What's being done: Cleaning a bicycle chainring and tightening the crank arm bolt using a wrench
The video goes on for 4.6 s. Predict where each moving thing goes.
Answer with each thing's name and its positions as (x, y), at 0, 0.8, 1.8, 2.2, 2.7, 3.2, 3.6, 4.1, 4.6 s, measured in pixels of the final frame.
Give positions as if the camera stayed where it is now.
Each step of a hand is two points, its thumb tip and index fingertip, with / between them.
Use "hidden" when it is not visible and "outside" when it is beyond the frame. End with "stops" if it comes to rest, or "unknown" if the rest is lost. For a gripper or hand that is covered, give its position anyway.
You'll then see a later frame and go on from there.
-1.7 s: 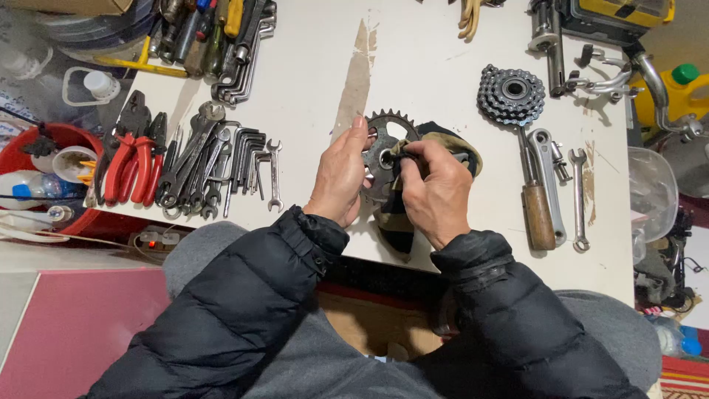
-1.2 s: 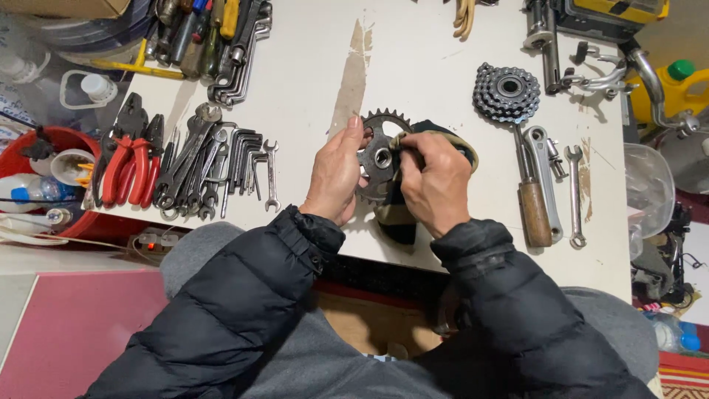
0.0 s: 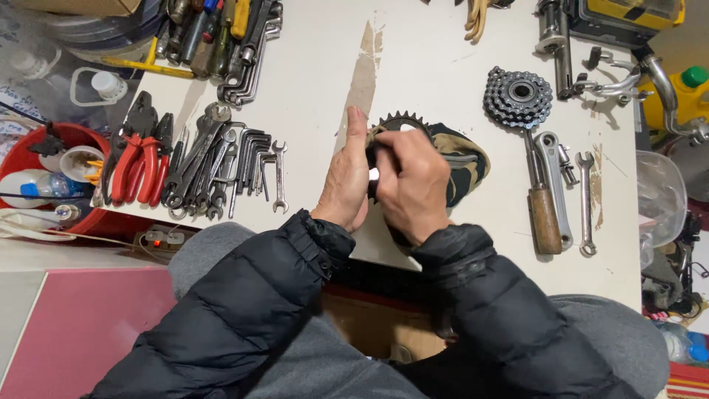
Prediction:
dark bicycle chainring with crank arm: (393, 150) (387, 157) (381, 160) (396, 163) (393, 165) stops
black and khaki striped cloth: (454, 166) (409, 176) (457, 172) (433, 184) (428, 188) (426, 189) (440, 164) (433, 173) (442, 165)
left hand: (348, 110)/(367, 122) (350, 103)/(391, 126) (353, 115)/(386, 132) (384, 134)/(387, 137) (387, 141)/(380, 139) (390, 141)/(381, 142) (388, 139)/(380, 141) (382, 142)/(377, 144) (383, 142)/(376, 147)
right hand: (383, 145)/(375, 139) (417, 123)/(416, 108) (389, 135)/(386, 128) (454, 132)/(454, 122) (434, 181)/(433, 175) (443, 152)/(438, 136) (425, 189)/(422, 184) (431, 177)/(428, 171) (418, 199)/(416, 190)

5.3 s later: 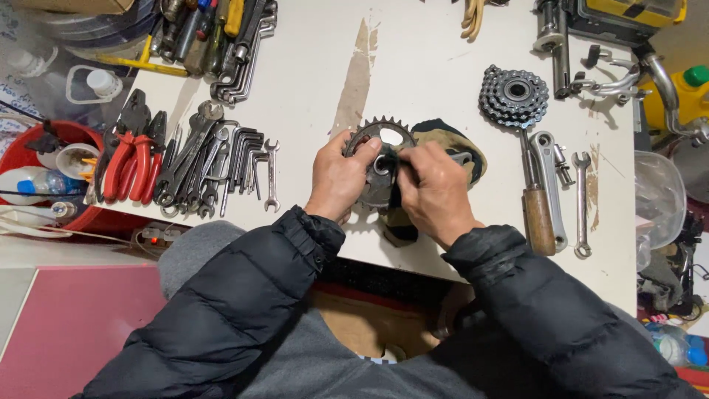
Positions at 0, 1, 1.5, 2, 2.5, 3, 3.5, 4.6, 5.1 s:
left hand: (373, 140)/(369, 145) (373, 139)/(371, 150) (378, 143)/(379, 150) (382, 141)/(384, 146) (377, 145)/(380, 153) (370, 138)/(359, 139) (378, 144)/(367, 144) (370, 143)/(382, 157) (374, 140)/(385, 154)
right hand: (402, 164)/(398, 158) (392, 174)/(383, 165) (388, 167)/(385, 170) (397, 169)/(399, 162) (398, 169)/(402, 165) (392, 180)/(388, 173) (386, 174)/(388, 168) (396, 172)/(397, 176) (397, 174)/(396, 179)

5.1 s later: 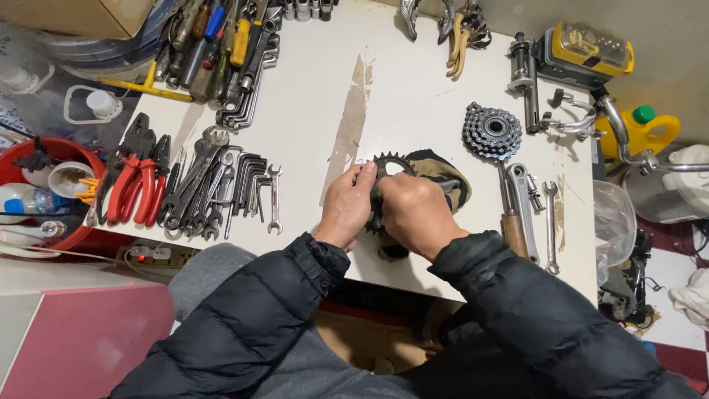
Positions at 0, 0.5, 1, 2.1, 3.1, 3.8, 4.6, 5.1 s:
black and khaki striped cloth: (440, 176) (437, 174) (433, 172) (439, 169) (441, 166) (429, 166) (431, 170) (419, 178)
right hand: (388, 193)/(386, 198) (389, 199)/(398, 198) (395, 200)/(394, 194) (389, 204)/(388, 194) (395, 209)/(387, 186) (388, 203)/(382, 187) (386, 195)/(389, 190) (410, 185)/(405, 173)

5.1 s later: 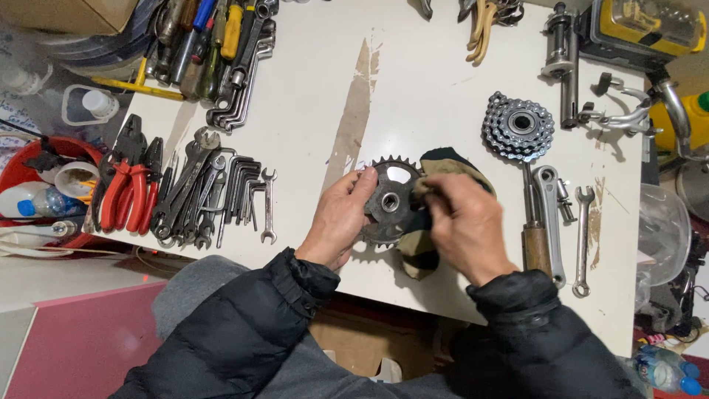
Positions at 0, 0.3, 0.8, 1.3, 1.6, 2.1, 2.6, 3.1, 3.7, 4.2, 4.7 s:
dark bicycle chainring with crank arm: (389, 202) (391, 202) (389, 201) (390, 202) (392, 202) (392, 205) (399, 205) (394, 203) (397, 203) (396, 203) (407, 204)
black and khaki striped cloth: (438, 191) (449, 182) (451, 176) (451, 171) (456, 171) (467, 173) (466, 168) (469, 180) (463, 170) (465, 170) (444, 174)
left hand: (368, 169)/(381, 181) (376, 183)/(378, 181) (375, 184)/(377, 183) (377, 184)/(379, 183) (380, 188)/(380, 184) (382, 190)/(384, 187) (394, 203)/(390, 188) (389, 204)/(393, 196) (402, 220)/(404, 194) (390, 216)/(403, 195) (400, 217)/(405, 186)
right hand: (428, 197)/(421, 185) (419, 210)/(418, 199) (412, 202)/(403, 194) (417, 189)/(413, 179) (415, 197)/(411, 187) (408, 173)/(403, 166) (425, 176)/(422, 171) (382, 220)/(390, 178) (410, 179)/(405, 170) (407, 174)/(406, 170) (430, 171)/(428, 163)

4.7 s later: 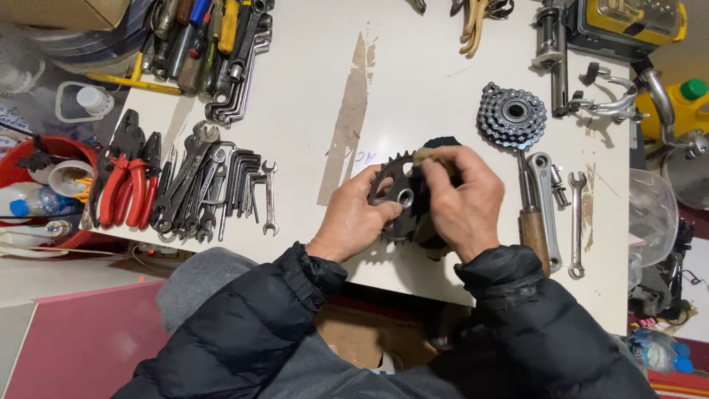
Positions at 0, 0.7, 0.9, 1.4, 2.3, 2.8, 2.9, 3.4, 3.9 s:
black and khaki striped cloth: (438, 166) (462, 160) (465, 164) (463, 165) (454, 164) (452, 157) (450, 158) (458, 155) (451, 172)
left hand: (395, 211)/(400, 180) (395, 207)/(393, 185) (395, 207)/(394, 187) (392, 208)/(400, 181) (393, 203)/(388, 188) (394, 204)/(387, 187) stops
right hand: (424, 164)/(422, 157) (416, 164)/(410, 160) (408, 162)/(396, 163) (403, 168)/(399, 165) (432, 182)/(428, 177) (431, 173)/(428, 167) (433, 174)/(429, 169) (425, 168)/(425, 163) (441, 199)/(443, 193)

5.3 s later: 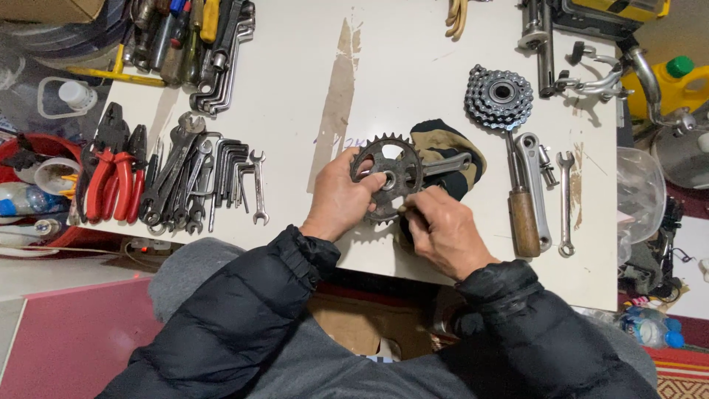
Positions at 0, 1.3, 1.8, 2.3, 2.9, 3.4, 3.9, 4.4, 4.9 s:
left hand: (379, 178)/(372, 168) (382, 176)/(371, 170) (381, 173)/(367, 166) (378, 174)/(370, 169) (367, 159)/(373, 171) (363, 148)/(373, 170) (363, 149)/(372, 173) (361, 145)/(373, 161) (353, 147)/(369, 169)
right hand: (411, 214)/(406, 211) (426, 165)/(421, 167) (411, 197)/(403, 198) (404, 187)/(400, 184) (388, 164)/(376, 164) (397, 162)/(387, 164) (383, 177)/(375, 174) (407, 197)/(399, 196) (386, 173)/(379, 165)

